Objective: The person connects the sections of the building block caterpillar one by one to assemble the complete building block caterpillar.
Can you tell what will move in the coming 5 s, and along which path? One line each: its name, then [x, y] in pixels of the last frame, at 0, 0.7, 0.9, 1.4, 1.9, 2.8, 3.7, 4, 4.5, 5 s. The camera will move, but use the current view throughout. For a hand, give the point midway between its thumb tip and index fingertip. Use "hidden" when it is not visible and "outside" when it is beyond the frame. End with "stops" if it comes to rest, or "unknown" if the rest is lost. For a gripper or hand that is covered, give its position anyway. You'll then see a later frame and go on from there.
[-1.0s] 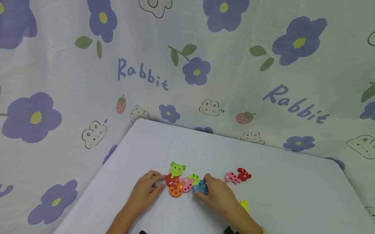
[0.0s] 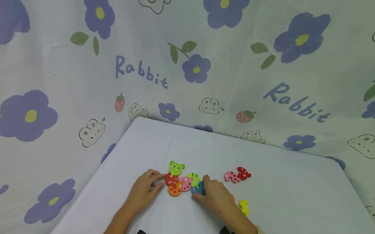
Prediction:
yellow dotted caterpillar segment: [244, 207] [244, 207] [244, 207] [244, 207] [244, 207] [244, 207] [247, 205] [247, 205] [246, 201] [235, 200]
right hand: [195, 193] [194, 195] [194, 194] [195, 197] [209, 202] [235, 208] [239, 209] [239, 209] [240, 205] [229, 202]

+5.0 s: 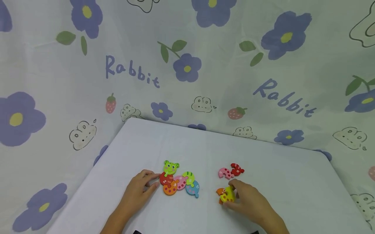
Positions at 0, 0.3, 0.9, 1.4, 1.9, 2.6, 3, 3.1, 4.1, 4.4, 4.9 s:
yellow dotted caterpillar segment: [227, 196] [211, 193] [201, 197] stops
pink dotted caterpillar segment: [225, 172] [225, 172] [225, 172] [225, 172] [225, 172] [225, 172] [225, 172] [225, 172] [224, 172] [224, 176] [226, 183]
right hand: [222, 198] [205, 197] [196, 201] [193, 199] [194, 201] [210, 192] [216, 199] [216, 201] [226, 178] [223, 182] [225, 186]

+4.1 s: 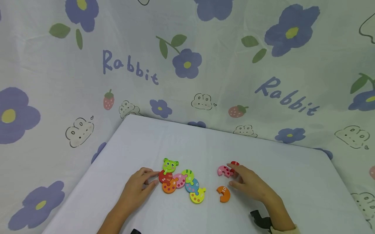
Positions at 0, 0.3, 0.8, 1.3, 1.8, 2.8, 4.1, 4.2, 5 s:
pink dotted caterpillar segment: [224, 171] [224, 175] [226, 182] [225, 184] [222, 181] [207, 188] [227, 177] [231, 176] [231, 177]
right hand: [226, 177] [223, 180] [225, 185] [221, 188] [218, 185] [201, 194] [224, 181] [228, 180] [236, 169]

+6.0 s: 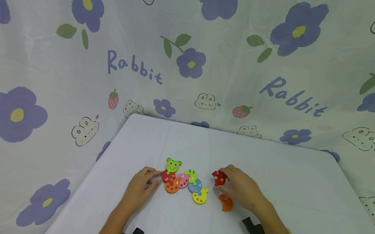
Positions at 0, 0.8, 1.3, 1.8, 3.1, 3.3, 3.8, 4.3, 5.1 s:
orange caterpillar tail piece: [226, 202] [226, 202] [226, 202] [226, 202] [226, 202] [226, 202] [226, 202] [226, 202] [228, 218]
pink dotted caterpillar segment: [234, 178] [234, 178] [234, 179] [234, 179] [219, 184] stops
red striped caterpillar segment: [220, 178] [210, 189] stops
right hand: [216, 183] [205, 195] [213, 188] [233, 180] [214, 189] [213, 190] [214, 188] [218, 189] [224, 225]

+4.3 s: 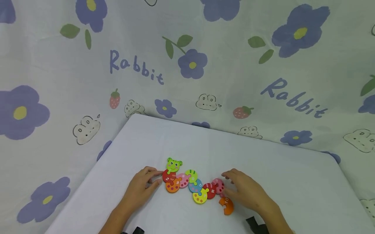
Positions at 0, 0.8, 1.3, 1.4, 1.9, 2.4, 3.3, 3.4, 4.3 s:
orange caterpillar tail piece: [227, 206] [228, 218] [228, 202] [227, 199] [224, 196] [224, 196] hidden hidden [223, 196]
right hand: [219, 189] [224, 225] [224, 210] [224, 206] [222, 202] [215, 196] [206, 203] [207, 203] [215, 196]

